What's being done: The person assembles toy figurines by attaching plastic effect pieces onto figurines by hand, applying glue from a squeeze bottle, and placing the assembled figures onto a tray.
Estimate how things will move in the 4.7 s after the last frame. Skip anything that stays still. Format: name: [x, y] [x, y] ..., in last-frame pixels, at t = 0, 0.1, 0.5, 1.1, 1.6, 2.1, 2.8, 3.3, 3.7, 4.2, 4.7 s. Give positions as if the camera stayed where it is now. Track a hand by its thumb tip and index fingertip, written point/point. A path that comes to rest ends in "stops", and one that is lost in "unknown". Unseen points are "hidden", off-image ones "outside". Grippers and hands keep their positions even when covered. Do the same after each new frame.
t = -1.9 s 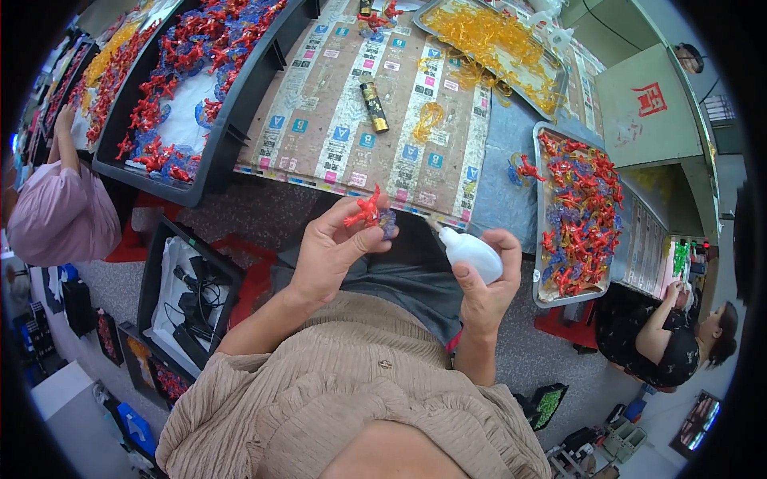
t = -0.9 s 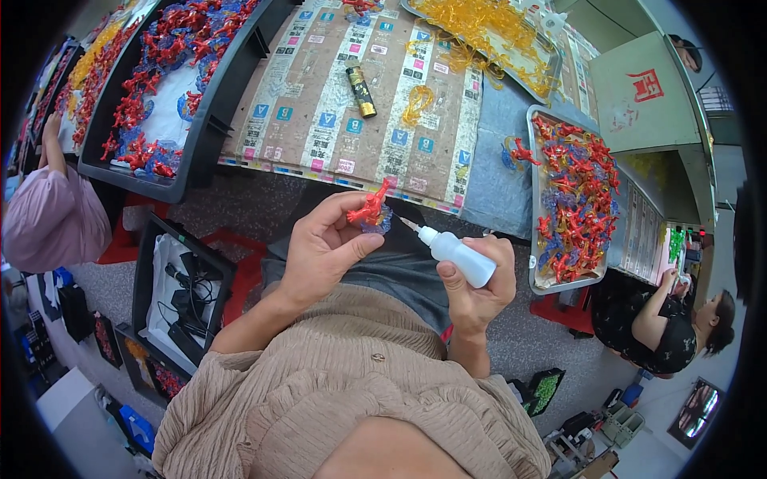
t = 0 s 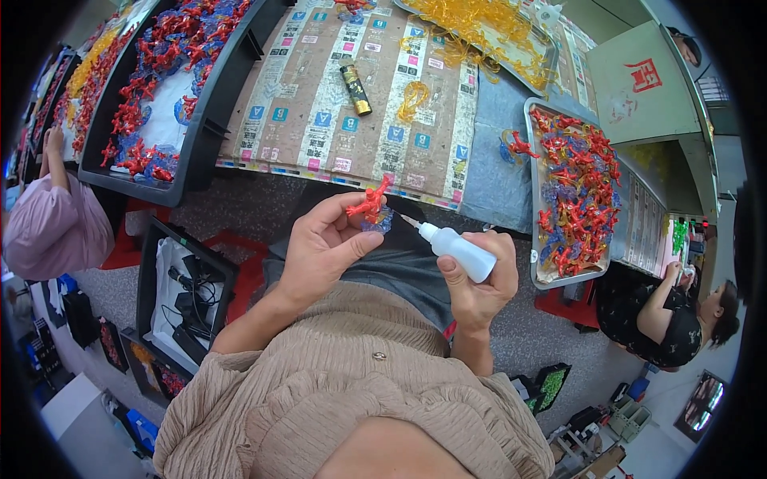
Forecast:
red figurine on blue base: [373, 207] [372, 205] [382, 205] [386, 209] [377, 222] [379, 226] [382, 232] [376, 151] [385, 137] [366, 151] [353, 169]
white glue squeeze bottle: [461, 253] [463, 254] [463, 256] [458, 256] [462, 260] [493, 246] [508, 241] [506, 219] [493, 201] [492, 192] [495, 193]
left hand: [376, 239]/[371, 195] [377, 236]/[373, 193] [372, 222]/[385, 203] [381, 229]/[389, 208] [380, 240]/[379, 213] [400, 239]/[410, 210] [380, 245]/[393, 214] [344, 158]/[372, 143] [348, 138]/[410, 148] [340, 130]/[391, 129] [335, 140]/[376, 135]
right hand: [434, 259]/[469, 237] [437, 262]/[471, 239] [436, 267]/[472, 241] [431, 265]/[466, 240] [433, 271]/[470, 243] [484, 251]/[499, 234] [513, 249]/[517, 223] [516, 227]/[512, 202] [503, 203]/[499, 182] [505, 194]/[499, 176] [509, 194]/[501, 175]

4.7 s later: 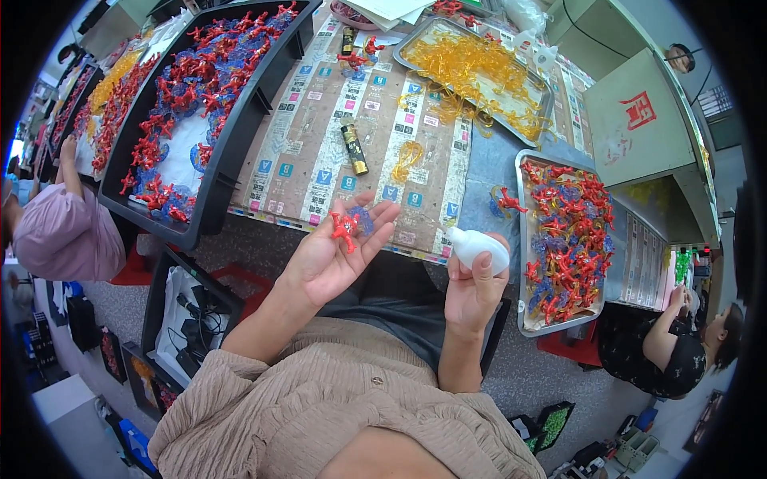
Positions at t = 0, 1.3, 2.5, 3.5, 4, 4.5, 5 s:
red figurine on blue base: [350, 225] [360, 200] [380, 224] [378, 225] [380, 223] [364, 210] [324, 204]
white glue squeeze bottle: [479, 250] hidden [457, 270] [455, 275] [448, 273] [458, 230] [458, 195]
left hand: [335, 198]/[372, 194] [352, 208]/[367, 192] [381, 244]/[388, 221] [389, 253]/[375, 219] [387, 255]/[372, 218] [363, 235]/[358, 209] [312, 223]/[332, 203]

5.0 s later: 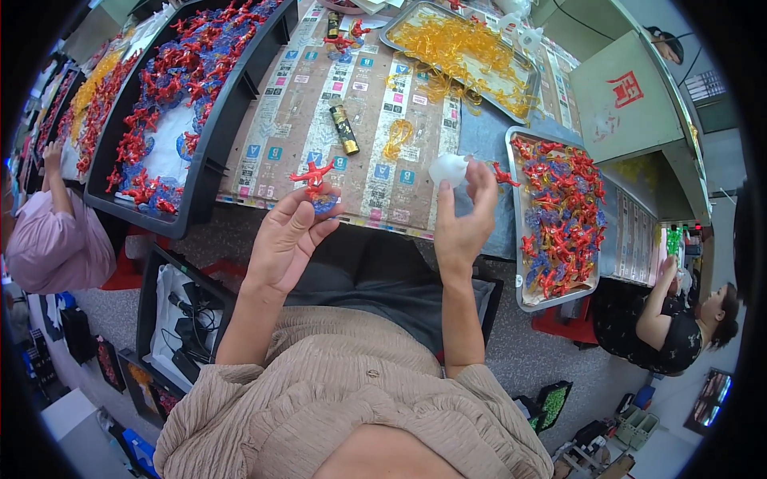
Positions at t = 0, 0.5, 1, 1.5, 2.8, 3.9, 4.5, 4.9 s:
red figurine on blue base: [315, 184] [306, 193] [307, 195] [303, 195] [346, 215] [364, 226] [362, 230] [362, 234]
translucent yellow effect piece: [397, 138] [385, 131] [383, 126] [367, 135] [363, 213] [358, 228] [355, 237] [352, 238]
left hand: [304, 204]/[322, 184] [293, 214]/[314, 194] [292, 215]/[315, 197] [289, 214]/[311, 197] [347, 253]/[344, 212] [362, 259]/[362, 230] unknown
right hand: [445, 181]/[466, 169] [390, 141]/[395, 128] [390, 126]/[389, 118] [373, 122]/[375, 117] [377, 233]/[376, 215] [380, 243]/[377, 231] [380, 251]/[379, 236] [382, 256]/[375, 243]

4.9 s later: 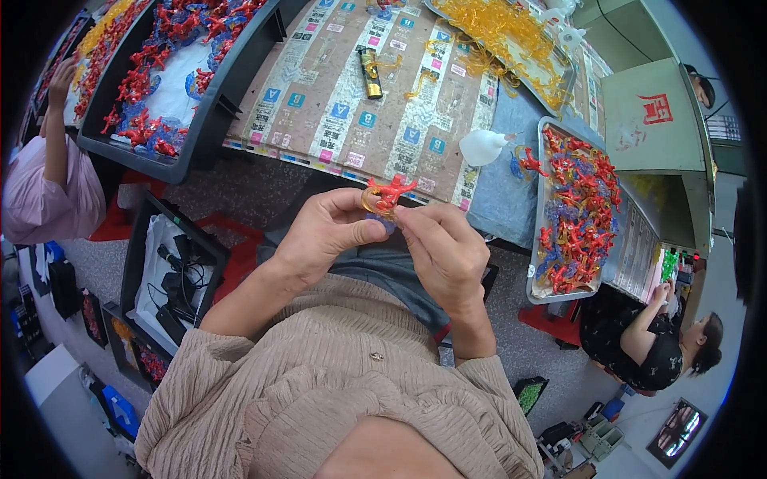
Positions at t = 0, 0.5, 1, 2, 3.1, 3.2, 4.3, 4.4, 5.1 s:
red figurine on blue base: [387, 199] [387, 200] [384, 202] [383, 210] [402, 212] stops
translucent yellow effect piece: [379, 201] [380, 202] [377, 206] [376, 213] [395, 215] [395, 215] [407, 230] [408, 232] [414, 222]
left hand: [385, 229]/[390, 204] [388, 235]/[391, 206] [385, 234]/[387, 209] [386, 244]/[387, 218] [394, 232]/[391, 206] [394, 234]/[391, 208] [402, 242]/[382, 223] stops
right hand: [406, 225]/[403, 210] [407, 225]/[405, 208] [400, 224]/[401, 212] [401, 231]/[401, 217] [400, 230]/[411, 219] [400, 231]/[411, 220] [401, 239]/[415, 235] [400, 240]/[414, 236] [409, 227]/[419, 237]

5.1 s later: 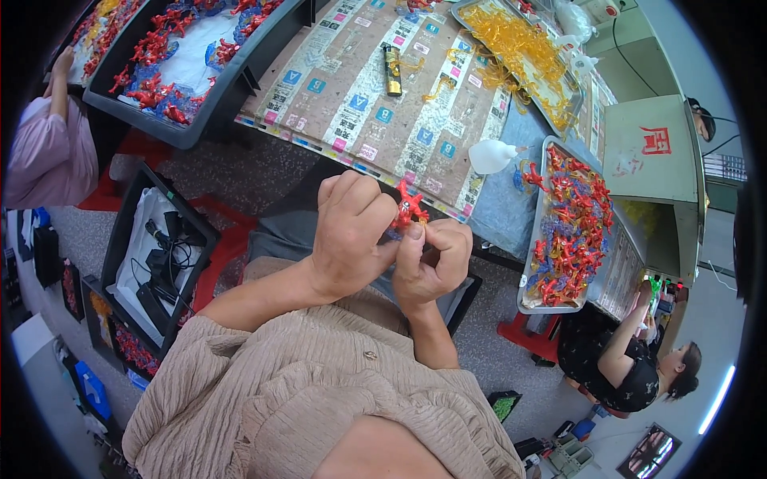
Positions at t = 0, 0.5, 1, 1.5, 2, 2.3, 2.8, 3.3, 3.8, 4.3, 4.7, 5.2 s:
red figurine on blue base: [406, 211] [406, 208] [417, 218] [415, 218] [407, 198] [409, 197] [411, 201] [413, 209] [397, 198] [405, 210] stops
translucent yellow effect piece: [419, 220] [409, 223] [410, 206] [407, 203] [405, 216] [407, 216] [413, 219] [416, 218] [387, 200] [395, 209] stops
left hand: [407, 234]/[390, 221] [403, 233]/[394, 208] [401, 233]/[405, 205] [398, 231]/[399, 208] [389, 216]/[395, 194] [394, 211]/[397, 200] [399, 214]/[400, 203] [406, 229]/[402, 203] [383, 207]/[397, 200] [386, 210]/[396, 217] [395, 213]/[400, 222] [395, 215]/[401, 220]
right hand: [414, 225]/[423, 235] [395, 236]/[424, 206] [394, 258]/[403, 192] [398, 252]/[405, 186] [407, 224]/[420, 221] [413, 219]/[420, 224] [420, 221]/[425, 225] [423, 221]/[426, 223] [418, 220]/[422, 210] [417, 229]/[415, 229] [418, 232]/[418, 234] [417, 235]/[420, 238]

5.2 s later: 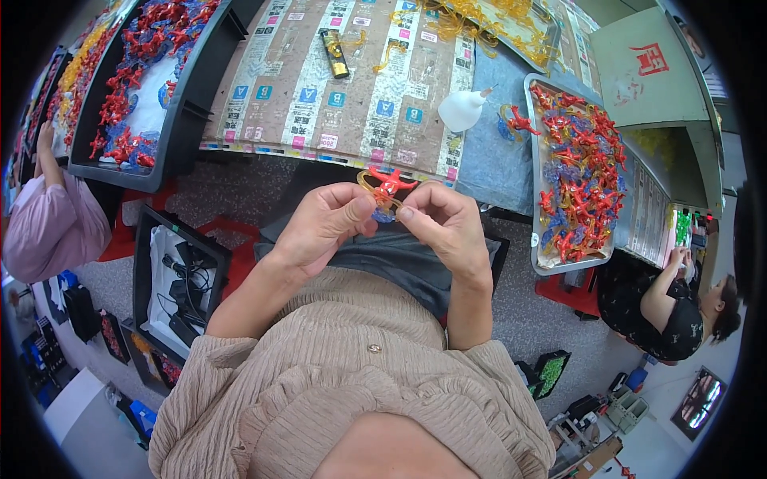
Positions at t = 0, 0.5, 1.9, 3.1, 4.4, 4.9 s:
translucent yellow effect piece: [376, 194] [378, 194] [372, 195] [385, 211] stops
left hand: [368, 197]/[381, 201] [370, 200]/[380, 202] [381, 211]/[378, 186] [382, 224]/[380, 196] stops
right hand: [400, 213]/[405, 215] [401, 214]/[406, 216] [386, 231]/[395, 196] [378, 228]/[376, 201] stops

